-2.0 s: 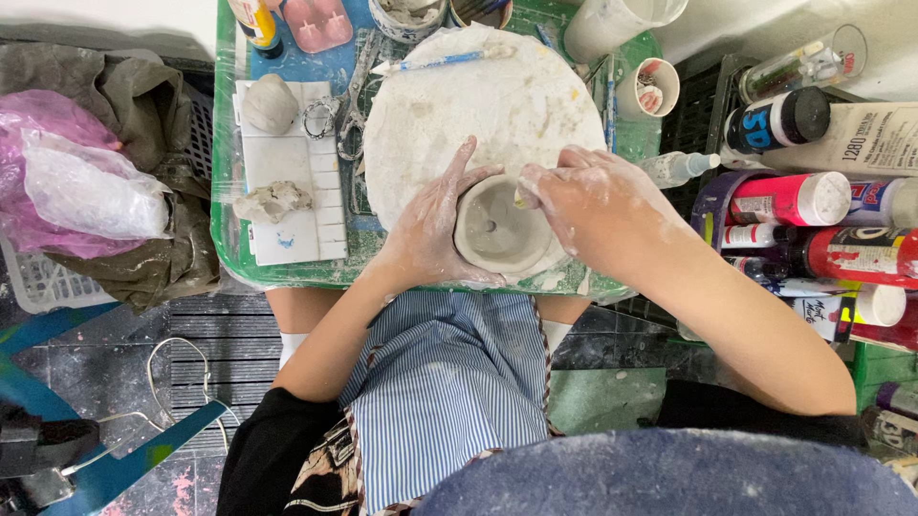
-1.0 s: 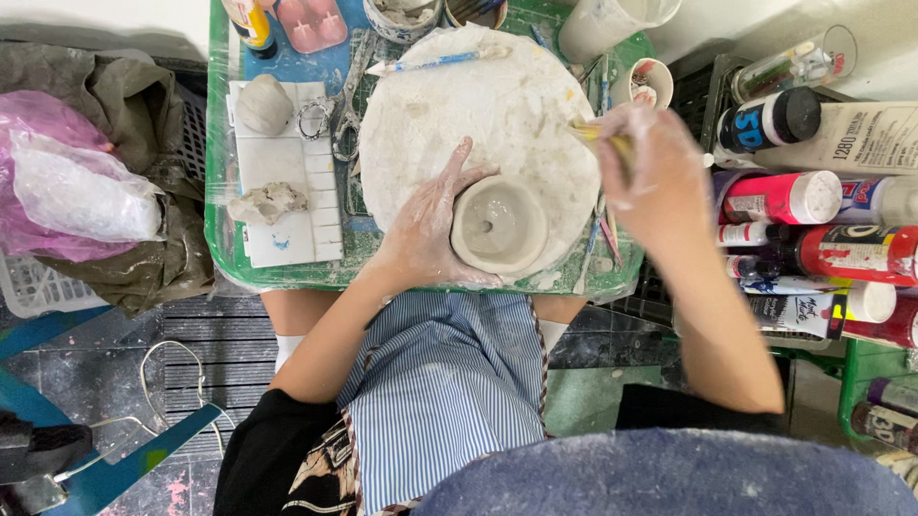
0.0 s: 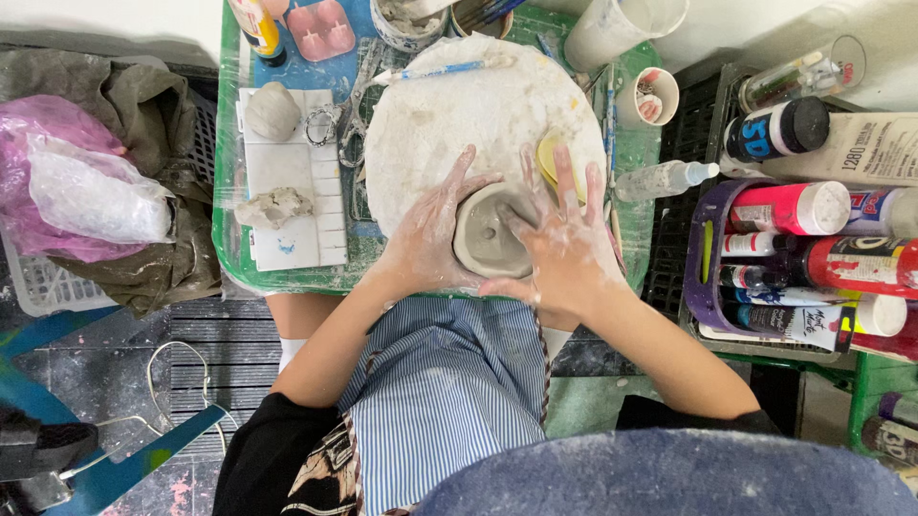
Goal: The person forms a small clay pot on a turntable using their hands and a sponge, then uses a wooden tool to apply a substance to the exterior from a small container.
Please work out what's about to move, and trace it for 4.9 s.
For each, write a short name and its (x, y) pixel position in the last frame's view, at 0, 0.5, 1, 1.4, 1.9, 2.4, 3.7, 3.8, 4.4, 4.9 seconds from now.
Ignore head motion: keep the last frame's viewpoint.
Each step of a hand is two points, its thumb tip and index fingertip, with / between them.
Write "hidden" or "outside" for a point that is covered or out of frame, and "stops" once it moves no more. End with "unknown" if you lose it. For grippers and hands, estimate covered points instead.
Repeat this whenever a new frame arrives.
left hand: (498, 297)/(467, 151) (498, 294)/(473, 155) (501, 288)/(465, 148) (499, 292)/(466, 152) (500, 293)/(468, 154) (495, 301)/(464, 150) (492, 288)/(478, 196) (491, 290)/(476, 192) (495, 293)/(474, 186) (495, 291)/(474, 173)
right hand: (479, 295)/(507, 209) (496, 311)/(508, 243) (480, 316)/(483, 253) (489, 310)/(498, 249) (498, 295)/(502, 228) (521, 232)/(540, 187) (467, 199)/(436, 177) (473, 217)/(435, 159) (486, 204)/(425, 122) (481, 213)/(432, 137)

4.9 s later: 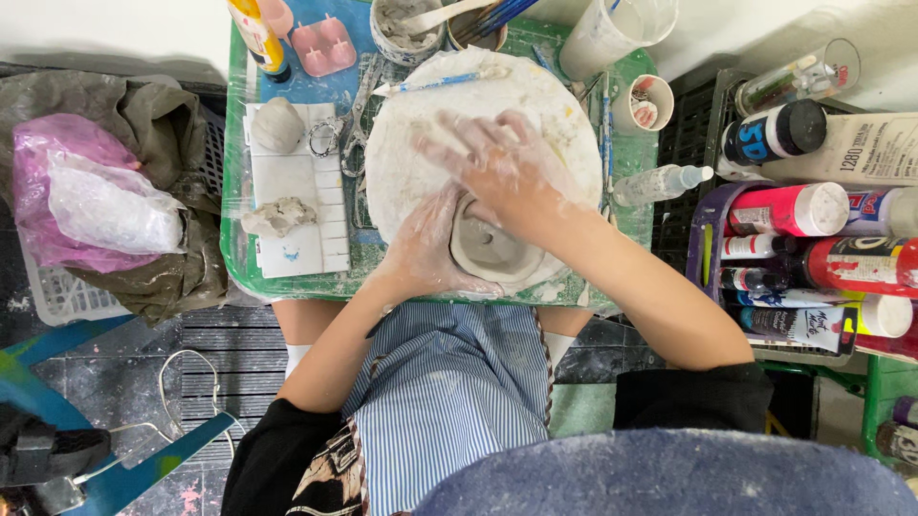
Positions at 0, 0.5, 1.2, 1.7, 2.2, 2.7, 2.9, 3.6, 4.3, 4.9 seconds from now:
small gray clay pot: (498, 236) (499, 230) (495, 230) (499, 230) (497, 227) (497, 228) (502, 226) (535, 214) (556, 190) (561, 169)
left hand: (495, 291)/(471, 176) (499, 295)/(455, 167) (485, 295)/(455, 171) (473, 272)/(481, 184) (477, 266)/(485, 181) (469, 273)/(445, 198) (476, 283)/(446, 192) (462, 271)/(447, 187) (447, 239)/(434, 172) (422, 208)/(422, 156)
right hand: (480, 215)/(430, 142) (565, 228)/(560, 186) (612, 252)/(587, 182) (481, 272)/(518, 213) (474, 266)/(507, 205) (459, 281)/(528, 236) (469, 279)/(529, 230) (500, 264)/(556, 216) (517, 261)/(578, 205) outside/(629, 18)

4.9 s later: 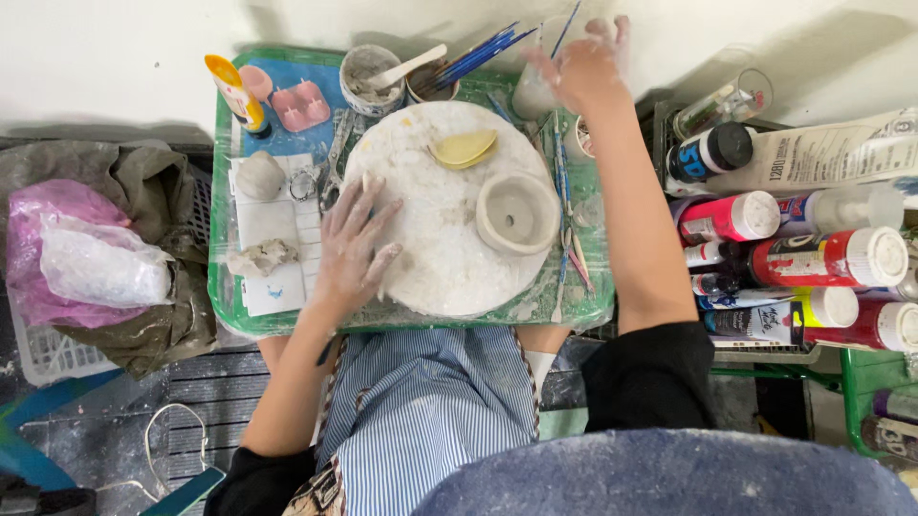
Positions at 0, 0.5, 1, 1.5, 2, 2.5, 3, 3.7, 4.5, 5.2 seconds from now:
round white turntable: (450, 208) (447, 203) (441, 205) (435, 207) (435, 224) (431, 228) (434, 236) (442, 242) stops
small gray clay pot: (518, 214) (518, 214) (518, 214) (518, 214) (518, 214) (499, 211) (480, 197) (426, 188) (389, 200) (390, 194)
blue-handled sculpting tool: hidden hidden (340, 207) (489, 282) stops
left hand: (399, 249)/(395, 202) (390, 260)/(394, 222) (389, 251)/(404, 202) (363, 247)/(320, 207) (351, 262)/(319, 227) (333, 284)/(322, 276) (342, 258)/(325, 239) (382, 257)/(342, 192) (419, 250)/(367, 130) (422, 236)/(356, 136)
right hand: (528, 48)/(571, 70) (537, 70)/(563, 73) (531, 76)/(561, 83) (526, 77)/(558, 87) (607, 215)/(559, 192) (555, 270)/(535, 222) (527, 249)/(520, 212) (471, 245)/(479, 203) (465, 238)/(482, 192) (419, 288)/(461, 228)

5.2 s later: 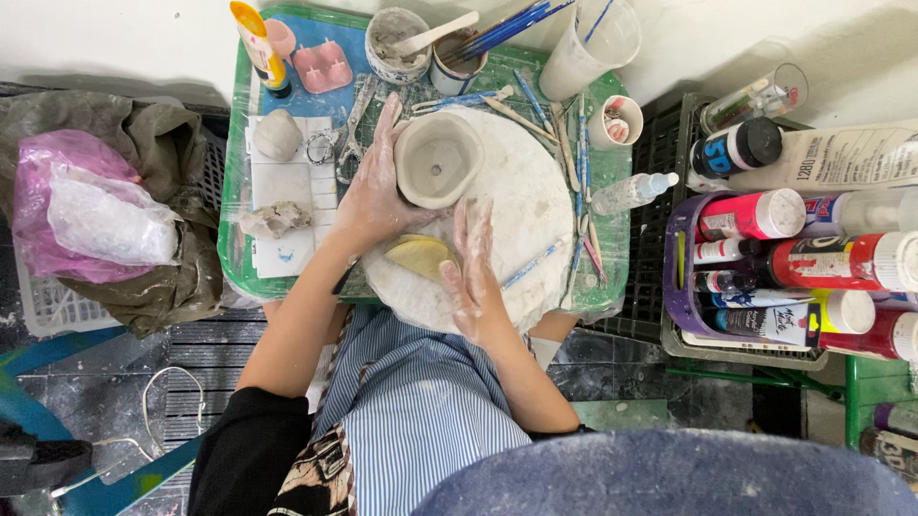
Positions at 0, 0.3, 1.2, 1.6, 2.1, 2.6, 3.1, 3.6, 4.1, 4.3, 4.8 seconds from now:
small gray clay pot: (438, 161) (435, 160) (438, 165) (441, 158) (441, 157) (444, 159) (444, 156) (443, 156) (440, 155) (441, 160) (464, 155)
yellow sponge: (420, 257) (420, 257) (425, 264) (514, 210) (483, 225) (483, 224) (530, 222) (519, 188) (519, 187) (522, 180) (507, 165)
left hand: (447, 212)/(390, 103) (446, 208)/(405, 116) (441, 223)/(429, 148) (437, 229)/(439, 190) (430, 217)/(427, 194) (428, 217)/(425, 195) (443, 227)/(430, 190) (450, 214)/(459, 188) (452, 213)/(445, 189) (429, 218)/(424, 196) (435, 216)/(419, 120)
right hand: (444, 265)/(492, 207) (445, 270)/(477, 209) (426, 276)/(454, 241) (504, 233)/(528, 200) (474, 242)/(486, 212) (477, 239)/(485, 206) (520, 230)/(540, 202) (502, 217)/(537, 178) (496, 215)/(528, 175) (491, 212)/(496, 170) (452, 238)/(474, 187)

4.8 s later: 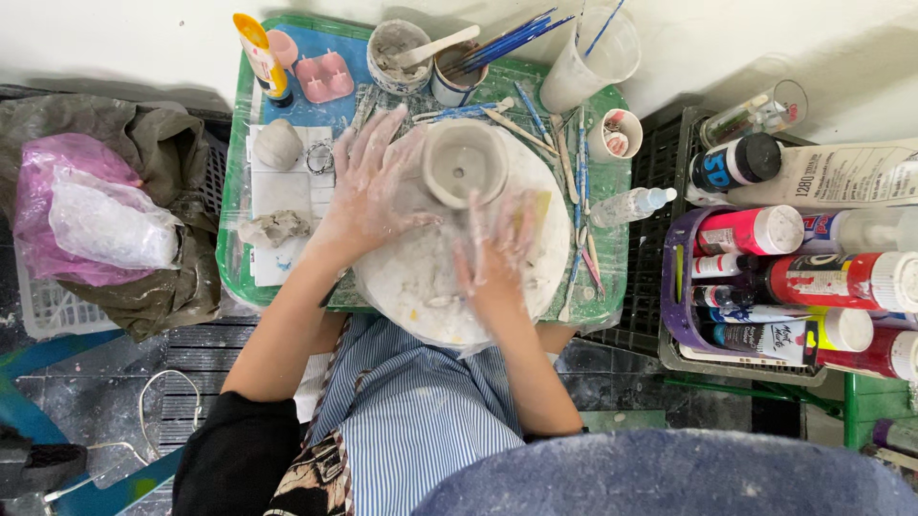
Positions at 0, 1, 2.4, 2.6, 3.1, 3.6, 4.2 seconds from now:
small gray clay pot: (465, 163) (450, 167) (419, 177) (419, 178) (418, 181) (420, 176) (413, 208)
left hand: (436, 224)/(420, 130) (443, 241)/(393, 140) (438, 230)/(359, 148) (441, 232)/(359, 148) (436, 232)/(360, 151) (432, 229)/(359, 148) (431, 254)/(365, 163)
right hand: (452, 245)/(474, 195) (554, 43)/(603, 67) (444, 265)/(450, 221) (453, 253)/(462, 204) (455, 249)/(463, 197) (439, 273)/(451, 219) (438, 301)/(446, 249)

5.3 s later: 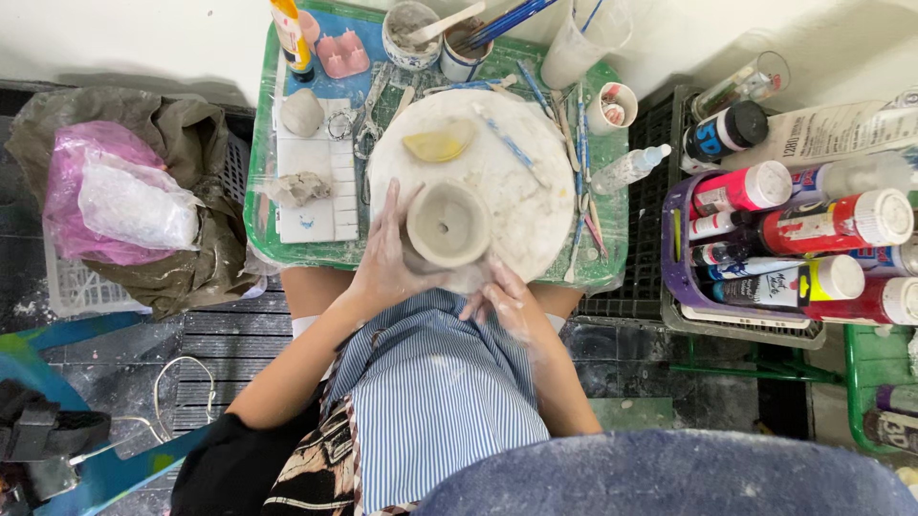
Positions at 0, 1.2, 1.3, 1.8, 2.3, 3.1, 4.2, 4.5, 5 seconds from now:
round white turntable: (472, 192) (460, 193) (456, 194) (457, 189) (451, 189) (449, 184) (453, 184) stops
small gray clay pot: (449, 224) (499, 241) (509, 232) (504, 228) (515, 218) (519, 197) (518, 150) (522, 150) (527, 153)
left hand: (450, 283)/(400, 188) (477, 310)/(453, 205) (478, 306)/(463, 210) (471, 279)/(454, 188) (480, 261)/(456, 174) (472, 244)/(464, 161) (486, 246)/(467, 169) (488, 246)/(469, 166) (488, 250)/(466, 161)
right hand: (484, 283)/(473, 249) (522, 281)/(511, 253) (536, 277)/(530, 241) (515, 280)/(528, 236) (528, 270)/(534, 234) (520, 272)/(539, 235) (516, 233)/(522, 197) (517, 241)/(517, 202) (508, 200)/(579, 150)

